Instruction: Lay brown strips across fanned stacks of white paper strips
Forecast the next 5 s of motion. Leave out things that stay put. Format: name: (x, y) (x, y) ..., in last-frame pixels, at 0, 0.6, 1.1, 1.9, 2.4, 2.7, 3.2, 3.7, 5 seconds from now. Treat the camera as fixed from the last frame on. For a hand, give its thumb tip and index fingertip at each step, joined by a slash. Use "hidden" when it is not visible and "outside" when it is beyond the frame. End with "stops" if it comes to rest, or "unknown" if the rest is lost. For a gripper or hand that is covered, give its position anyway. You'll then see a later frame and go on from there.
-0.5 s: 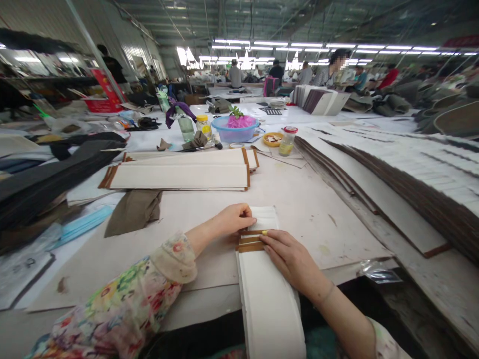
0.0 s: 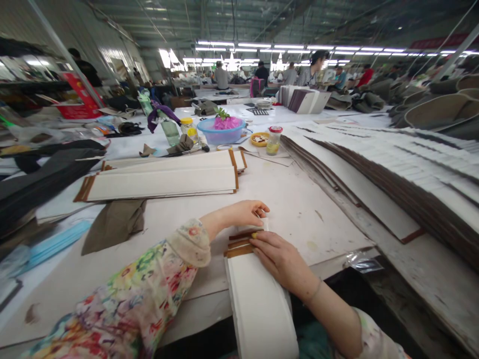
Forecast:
stack of white strips with brown ends: (259, 299) (259, 300) (260, 297) (261, 297) (260, 295) (261, 297) (260, 296) (261, 297) (257, 288)
left hand: (260, 225)/(268, 215) (260, 226)/(266, 227) (262, 238)/(263, 237) (245, 233)/(247, 226) (247, 234)/(246, 232) (241, 236)/(241, 230) (231, 235)/(241, 234) (241, 266)/(232, 227) (249, 268)/(245, 245)
right hand: (258, 251)/(248, 242) (258, 251)/(250, 242) (261, 245)/(259, 240) (255, 238)/(251, 225) (249, 237)/(251, 236) (249, 235)/(246, 231) (248, 236)/(246, 238) (251, 228)/(250, 234) (255, 242)/(246, 230)

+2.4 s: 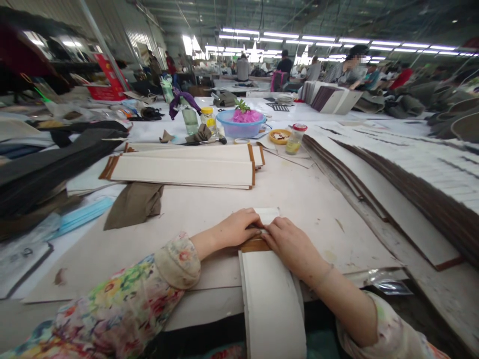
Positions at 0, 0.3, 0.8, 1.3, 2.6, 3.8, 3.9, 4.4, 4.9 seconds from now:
stack of white strips with brown ends: (271, 297) (272, 299) (271, 298) (273, 300) (272, 292) (270, 310) stops
left hand: (261, 232)/(260, 231) (255, 234)/(255, 228) (245, 232)/(254, 232) (254, 265)/(246, 223) (265, 269)/(260, 245) (263, 276)/(270, 254) (262, 277)/(269, 254) (261, 275)/(267, 251) (261, 275)/(264, 242)
right hand: (264, 236)/(265, 236) (263, 234)/(260, 230) (262, 235)/(260, 237) (266, 227)/(264, 234) (273, 244)/(263, 229) (260, 244)/(257, 246) (259, 243)/(254, 242) (260, 242)/(256, 242) (256, 247)/(252, 246)

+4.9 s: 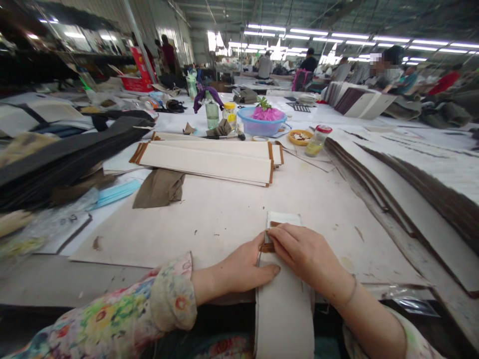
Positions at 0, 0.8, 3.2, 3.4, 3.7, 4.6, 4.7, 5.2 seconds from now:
stack of white strips with brown ends: (284, 304) (282, 303) hidden (203, 163) stops
right hand: (274, 242)/(269, 240) (275, 246)/(264, 233) (279, 248)/(270, 252) (278, 250)/(270, 253) (278, 251)/(269, 253) (278, 254)/(268, 253) stops

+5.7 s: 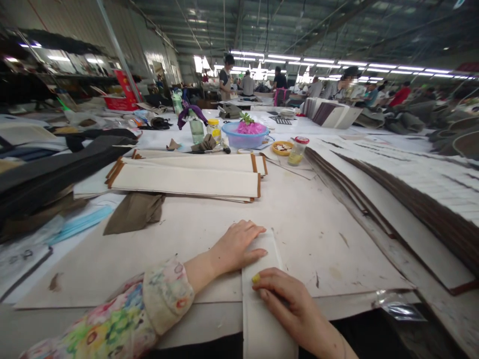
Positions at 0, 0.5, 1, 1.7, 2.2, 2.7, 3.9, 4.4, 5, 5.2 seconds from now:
stack of white strips with brown ends: (262, 304) (269, 297) (269, 297) (268, 296) (268, 296) (266, 297) (265, 307) (266, 309) (268, 311) (268, 313)
small yellow lump: (256, 278) hidden hidden hidden (282, 243) hidden hidden hidden hidden hidden
left hand: (265, 254)/(266, 234) (266, 255)/(265, 232) (267, 257)/(265, 230) (267, 257)/(263, 231) (267, 257)/(263, 231) (266, 258)/(256, 244) (251, 260)/(255, 246) (269, 252)/(277, 247) (268, 256)/(277, 256) (271, 259)/(277, 259)
right hand: (267, 289)/(256, 288) (277, 248)/(274, 240) (275, 240)/(276, 242) (274, 241)/(274, 230) (274, 241)/(275, 243) (276, 253)/(269, 242) (273, 269)/(270, 265) (277, 272)/(272, 268) stops

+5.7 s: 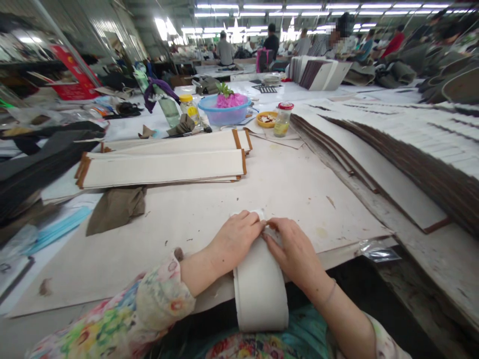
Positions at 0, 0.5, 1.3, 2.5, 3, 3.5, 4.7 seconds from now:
left hand: (260, 233)/(266, 229) (246, 237)/(245, 226) (238, 242)/(243, 231) (251, 219)/(259, 215) (254, 222)/(262, 222) (243, 223)/(248, 217) (235, 229)/(237, 225)
right hand: (267, 237)/(265, 225) (257, 233)/(253, 218) (251, 240)/(245, 229) (255, 240)/(248, 231) (256, 240)/(249, 235) (255, 233)/(255, 236) (245, 231)/(242, 220)

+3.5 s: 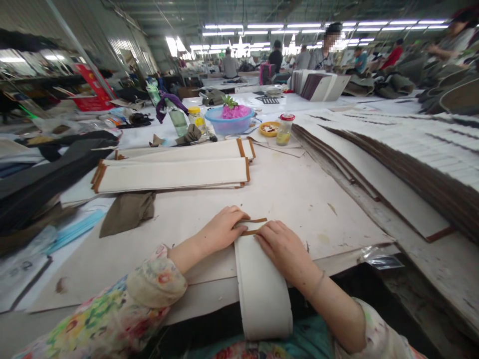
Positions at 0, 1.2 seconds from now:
left hand: (247, 228)/(252, 222) (239, 234)/(241, 230)
right hand: (258, 237)/(258, 241) (249, 236)/(246, 225)

